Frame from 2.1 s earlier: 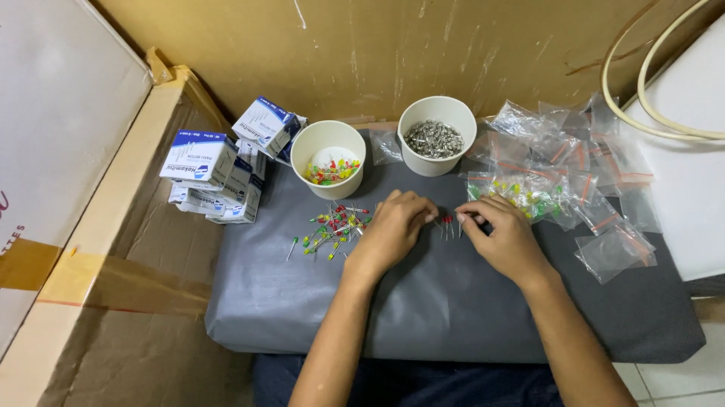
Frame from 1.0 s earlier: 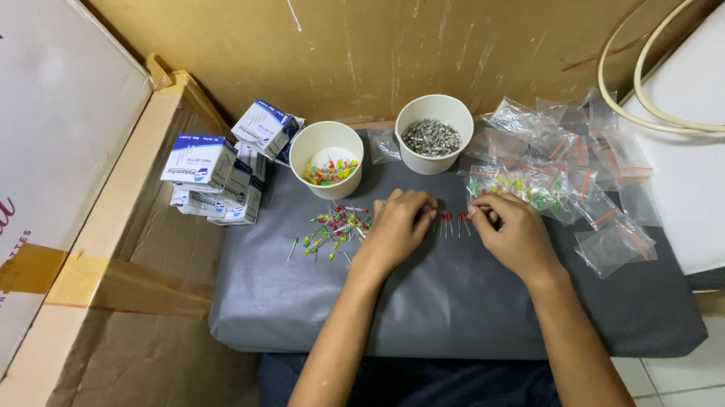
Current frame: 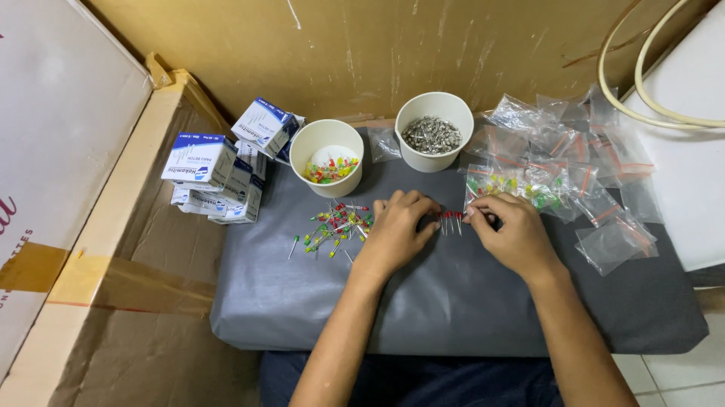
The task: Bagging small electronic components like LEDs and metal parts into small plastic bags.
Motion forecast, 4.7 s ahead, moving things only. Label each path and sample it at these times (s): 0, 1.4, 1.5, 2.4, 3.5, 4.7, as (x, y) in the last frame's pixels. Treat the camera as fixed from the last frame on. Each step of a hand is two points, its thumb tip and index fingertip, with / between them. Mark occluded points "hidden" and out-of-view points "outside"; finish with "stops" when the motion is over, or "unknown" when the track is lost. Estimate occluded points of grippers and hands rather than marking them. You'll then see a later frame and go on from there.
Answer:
single red LED: hidden (470, 248) (470, 248) (458, 260) (451, 219) hidden
right hand: (469, 211)/(467, 208) (472, 210)/(470, 213) (474, 217)/(472, 223) (454, 260)/(457, 262) (461, 218)/(453, 218) (477, 219)/(460, 214)

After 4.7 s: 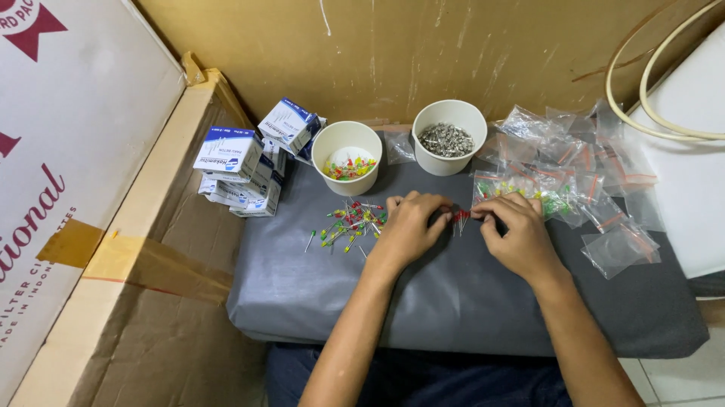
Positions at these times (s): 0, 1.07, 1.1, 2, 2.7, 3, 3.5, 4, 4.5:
pile of loose mixed-color LEDs: (353, 223) (375, 223) (371, 223) (352, 223) (355, 225) stops
left hand: (447, 220)/(452, 209) (359, 210)/(362, 204) (354, 211)/(357, 206) (332, 216)/(331, 217) (337, 218)/(332, 215) (338, 229)/(333, 223) (332, 222)/(332, 218) (329, 210)/(330, 210) (328, 205)/(331, 202)
right hand: (489, 218)/(473, 212) (378, 213)/(369, 207) (371, 214)/(363, 208) (361, 223)/(358, 220) (361, 226)/(359, 222) (361, 225)/(360, 224) (362, 220)/(362, 221) (352, 213)/(351, 214) (355, 203)/(343, 202)

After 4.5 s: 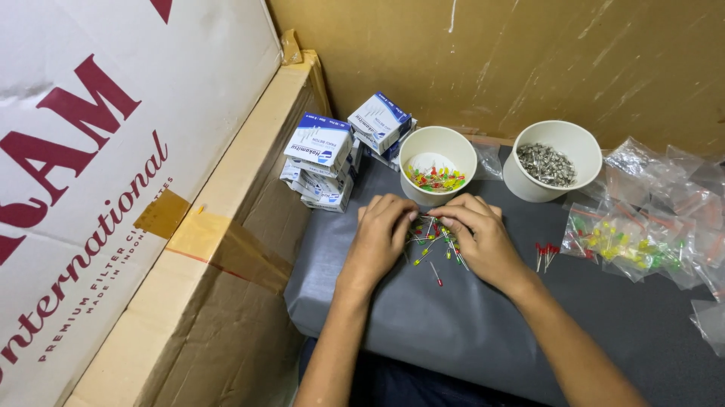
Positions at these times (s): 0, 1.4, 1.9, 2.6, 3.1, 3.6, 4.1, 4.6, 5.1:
pile of loose mixed-color LEDs: (431, 237) (448, 241) stops
left hand: (414, 217)/(418, 214) (540, 251)/(548, 244) (540, 250)/(546, 246) (532, 259)/(541, 245) (534, 261)/(541, 246) (534, 260)/(539, 247) (536, 255)/(538, 245) (521, 237)/(519, 230) (421, 230)/(427, 224)
right hand: (443, 219)/(431, 216) (567, 242)/(568, 233) (564, 249)/(560, 241) (579, 243)/(577, 238) (572, 255)/(568, 252) (577, 257)/(565, 253) (583, 250)/(573, 248) (607, 232)/(594, 228) (476, 235)/(466, 226)

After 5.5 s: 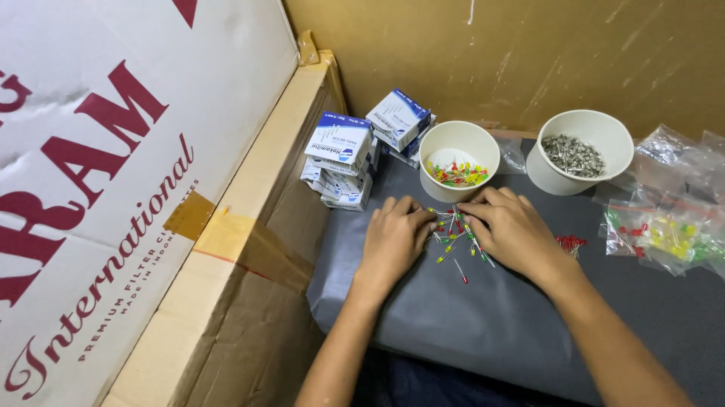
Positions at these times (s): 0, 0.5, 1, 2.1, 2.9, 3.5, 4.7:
pile of loose mixed-color LEDs: (453, 232) (451, 230) (454, 231) (469, 237) (446, 234) stops
left hand: (431, 228)/(434, 222) (431, 222)/(430, 224) (434, 229)/(433, 227) (442, 219)/(451, 217) (556, 248)/(559, 243) (553, 258)/(551, 254) (559, 255)/(557, 248)
right hand: (470, 222)/(461, 213) (466, 225)/(464, 221) (467, 221)/(462, 219) (508, 178)/(496, 169) (619, 240)/(610, 232) (608, 245)/(603, 237) (604, 247)/(600, 243)

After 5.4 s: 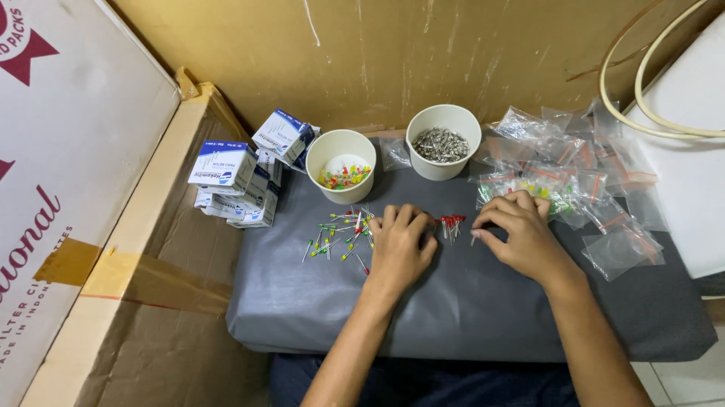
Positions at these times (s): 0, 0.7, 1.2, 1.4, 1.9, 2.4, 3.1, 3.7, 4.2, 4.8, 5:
pile of loose mixed-color LEDs: (343, 232) (343, 232) (343, 232) (343, 232) (343, 232) (343, 232) (371, 231) (365, 224) (363, 229) stops
left hand: (429, 239)/(430, 230) (436, 239)/(431, 234) (438, 240)/(432, 233) (438, 240)/(433, 233) (438, 239)/(434, 232) (434, 225)/(433, 222) (356, 230)/(355, 223) (355, 233)/(351, 226) (352, 226)/(349, 229) (356, 232)/(353, 231) (355, 232)/(353, 231)
right hand: (481, 234)/(478, 230) (475, 227)/(474, 229) (479, 233)/(469, 231) (480, 232)/(469, 232) (483, 230)/(470, 234) (486, 217)/(476, 215) (389, 237)/(382, 228) (384, 242)/(380, 235) (380, 234)/(377, 229) (381, 223)/(373, 218) (382, 228)/(373, 221)

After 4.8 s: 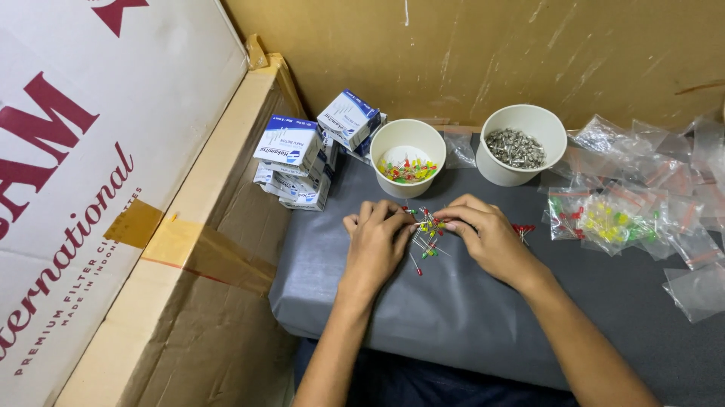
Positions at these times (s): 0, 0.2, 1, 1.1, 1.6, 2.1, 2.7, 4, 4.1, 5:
left hand: (414, 230)/(412, 228) (413, 230)/(411, 228) (414, 225)/(413, 225) (414, 225)/(414, 226) (416, 221)/(416, 220) (415, 221)/(413, 221) (425, 218)/(431, 213) (507, 235)/(512, 232) (505, 235)/(509, 231) (500, 242)/(498, 228)
right hand: (444, 224)/(435, 217) (443, 230)/(435, 221) (441, 238)/(440, 232) (441, 237)/(440, 233) (443, 225)/(441, 222) (441, 230)/(437, 225) (457, 201)/(456, 186) (544, 220)/(538, 220) (543, 220)/(538, 221) (544, 228)/(539, 222)

